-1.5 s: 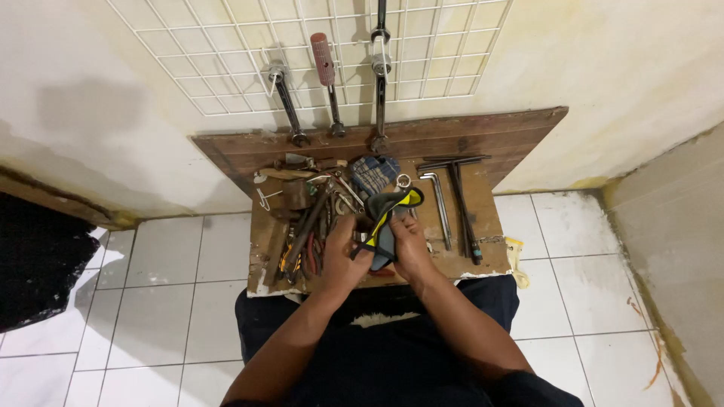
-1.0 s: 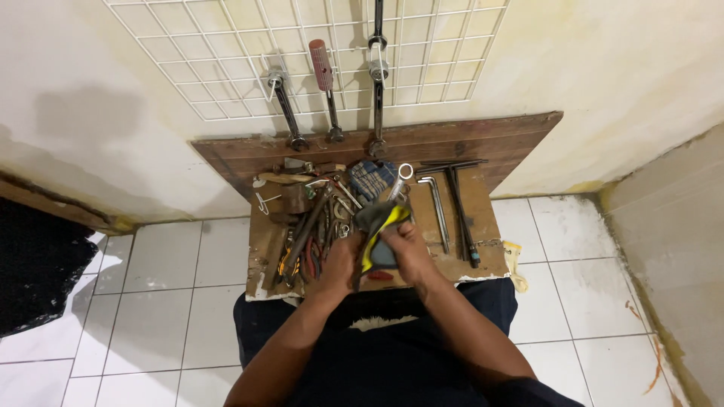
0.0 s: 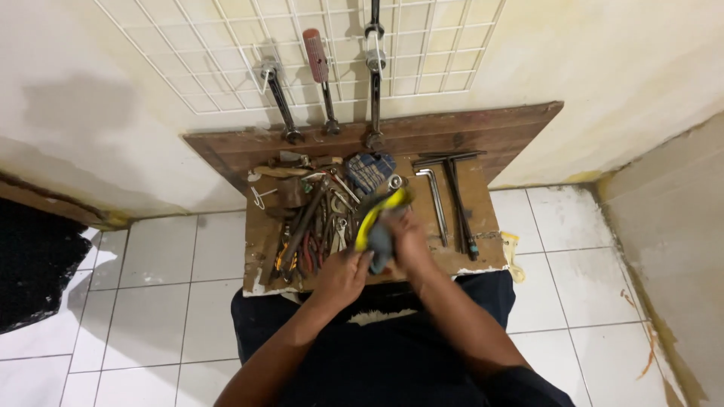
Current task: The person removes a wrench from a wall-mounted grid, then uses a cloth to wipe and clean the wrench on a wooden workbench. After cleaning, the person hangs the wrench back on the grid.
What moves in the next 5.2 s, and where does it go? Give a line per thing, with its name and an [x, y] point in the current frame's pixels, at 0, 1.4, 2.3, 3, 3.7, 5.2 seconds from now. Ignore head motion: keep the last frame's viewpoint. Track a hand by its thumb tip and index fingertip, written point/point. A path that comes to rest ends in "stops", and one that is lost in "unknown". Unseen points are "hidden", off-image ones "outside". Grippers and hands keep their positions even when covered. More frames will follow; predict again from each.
large silver combination wrench: [379, 210] [345, 210] [374, 139] [378, 175] [387, 157] outside
grey and yellow cloth: [379, 227] [397, 206] [381, 228] stops
left hand: [369, 252]/[366, 260] [336, 241]/[346, 250] [368, 207]/[361, 188] outside outside outside
right hand: [381, 210]/[375, 216] [393, 201]/[401, 194] [376, 166]/[369, 166] [392, 199]/[382, 194] [404, 181]/[397, 171] [397, 26]/[393, 10]

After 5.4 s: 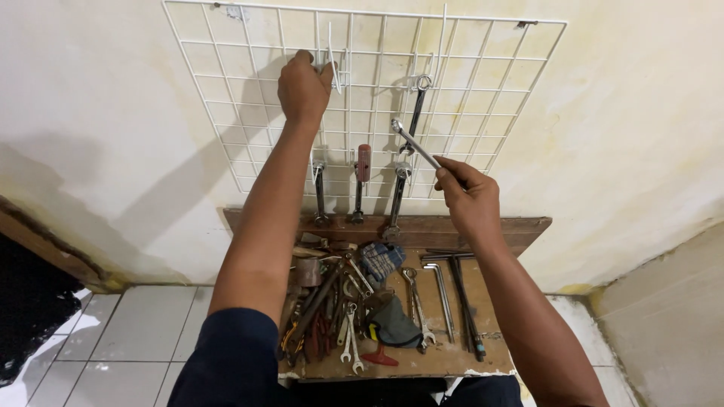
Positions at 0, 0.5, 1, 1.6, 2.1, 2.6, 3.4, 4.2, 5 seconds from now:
large silver combination wrench: [422, 151] [421, 165] [418, 171] [424, 175] [388, 96] [368, 62] [354, 75] [358, 83] [338, 123]
left hand: [328, 64]/[313, 65] [329, 57]/[317, 67] [320, 60]/[315, 71] [293, 53]/[299, 49] [329, 69]/[327, 49] [332, 71]/[330, 53] [330, 73]/[332, 60] [330, 76]/[331, 59] [317, 98]/[326, 66]
right hand: [441, 172]/[435, 161] [439, 186]/[434, 176] [436, 190]/[431, 180] [439, 192]/[434, 181] [413, 122]/[409, 104] [389, 80]/[381, 63] [378, 91]/[370, 77] [384, 99]/[370, 89] [357, 146]/[349, 135]

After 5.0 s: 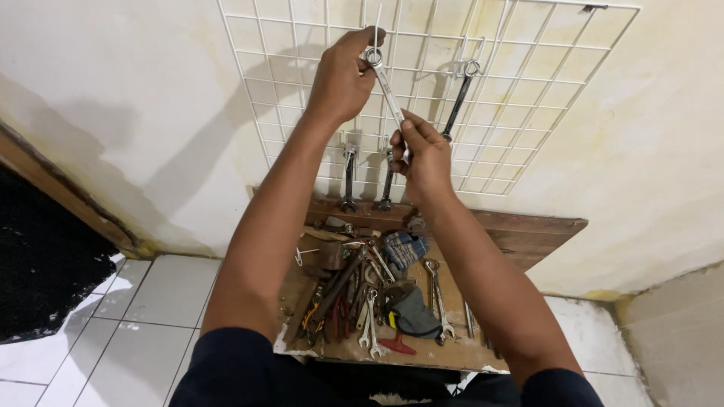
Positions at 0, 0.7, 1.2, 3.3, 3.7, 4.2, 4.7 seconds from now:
large silver combination wrench: [389, 98] [377, 113] [378, 119] hidden hidden hidden hidden
grey and yellow cloth: [414, 312] [414, 312] [414, 312] [414, 312] [412, 315] [422, 311] [446, 315]
left hand: [370, 71]/[384, 36] [380, 79]/[377, 61] [386, 86]/[379, 63] [368, 356]/[357, 353] [368, 343]/[356, 344] [362, 339]/[356, 341] [359, 332]/[363, 333]
right hand: [406, 124]/[397, 112] [384, 140]/[374, 140] [379, 154]/[378, 147] unknown

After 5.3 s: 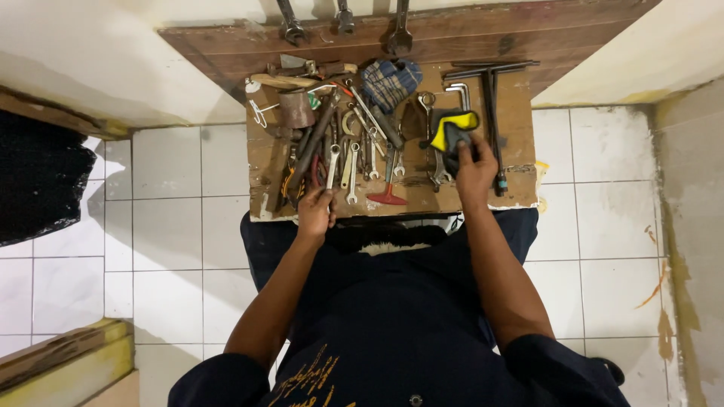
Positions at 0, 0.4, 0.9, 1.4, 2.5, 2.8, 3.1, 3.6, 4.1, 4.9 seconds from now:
grey and yellow cloth: [452, 135] [430, 125] [414, 157] [386, 162] [410, 197] stops
small silver combination wrench: [331, 173] [322, 175] [319, 175] [319, 174] [375, 180] [384, 184] [396, 184] [405, 211] [403, 213] [393, 200]
brown piece of sandpaper: [413, 119] [413, 119] [413, 119] [413, 119] [388, 218] [391, 231] [425, 211] [422, 174] [439, 171] [380, 191]
left hand: [330, 191]/[335, 192] [322, 193]/[328, 196] [321, 194]/[326, 196] [323, 195]/[326, 196] [382, 199]/[374, 195] [387, 204]/[380, 199] [384, 201]/[387, 197] [383, 214]/[393, 208] [382, 204]/[394, 219] [356, 190]/[372, 234]
right hand: [459, 144]/[465, 134] [442, 134]/[451, 125] [426, 164]/[429, 154] [397, 167]/[398, 156] [404, 217]/[402, 205] [404, 223]/[387, 211] [432, 210]/[420, 199] [412, 193]/[401, 171] [438, 181]/[426, 161] [397, 200]/[371, 188]

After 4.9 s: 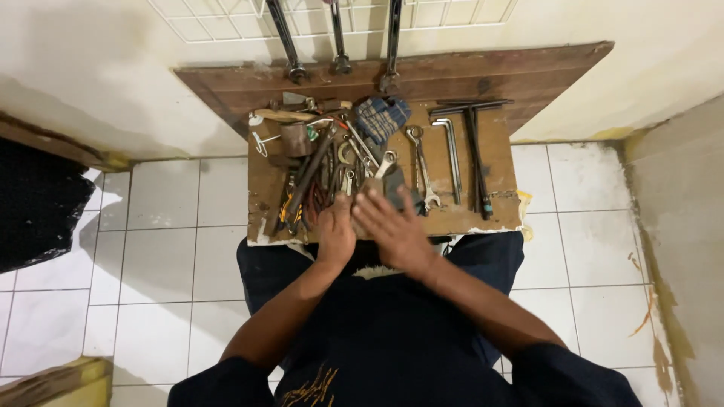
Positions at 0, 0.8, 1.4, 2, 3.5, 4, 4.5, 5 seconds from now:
small silver combination wrench: [376, 180] [360, 205] [362, 207] [363, 191] [361, 196] [361, 182] [362, 193] [360, 193]
brown piece of sandpaper: [369, 198] [392, 152] [371, 195] [369, 190] [388, 149] [361, 177] [386, 152] [366, 181]
left hand: [347, 194]/[361, 236] [341, 196]/[362, 225] [338, 205]/[359, 231] [327, 197]/[358, 222] [330, 193]/[362, 212] [323, 187]/[352, 219] [334, 190]/[353, 231] [326, 191]/[350, 222]
right hand: [385, 210]/[361, 198] [377, 200]/[364, 179] [375, 223]/[358, 201] [370, 218]/[352, 201] [372, 185]/[361, 163] [362, 211]/[350, 190] [380, 188]/[363, 168] [369, 208]/[351, 193]

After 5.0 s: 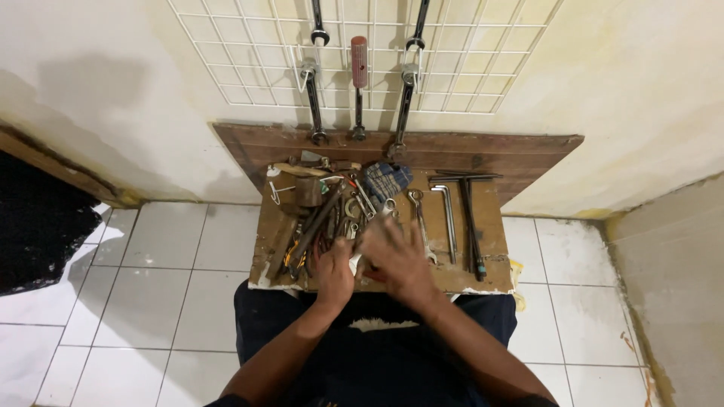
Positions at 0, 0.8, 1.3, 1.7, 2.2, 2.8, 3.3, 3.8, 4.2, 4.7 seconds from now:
small silver combination wrench: [369, 239] [366, 235] [367, 236] [368, 236] [370, 230] [392, 220] [395, 224] [397, 225] [399, 226] [400, 246]
brown piece of sandpaper: [376, 228] [391, 202] [376, 220] [391, 202] [370, 226] [384, 211] [393, 214] [391, 216] [391, 220] [420, 209]
left hand: [339, 235]/[357, 264] [349, 232]/[358, 265] [351, 228]/[354, 265] [349, 234]/[357, 269] [343, 233]/[355, 264] [374, 239]/[379, 253] [378, 254]/[385, 272] [380, 251]/[385, 260] [383, 253]/[389, 263] [388, 258]/[391, 279]
right hand: [375, 254]/[360, 238] [380, 234]/[370, 213] [370, 247]/[360, 229] [375, 238]/[368, 215] [363, 261]/[351, 237] [423, 205]/[414, 216] [394, 228]/[388, 228] [401, 209]/[393, 221] [403, 205]/[394, 223] [411, 223]/[401, 208]

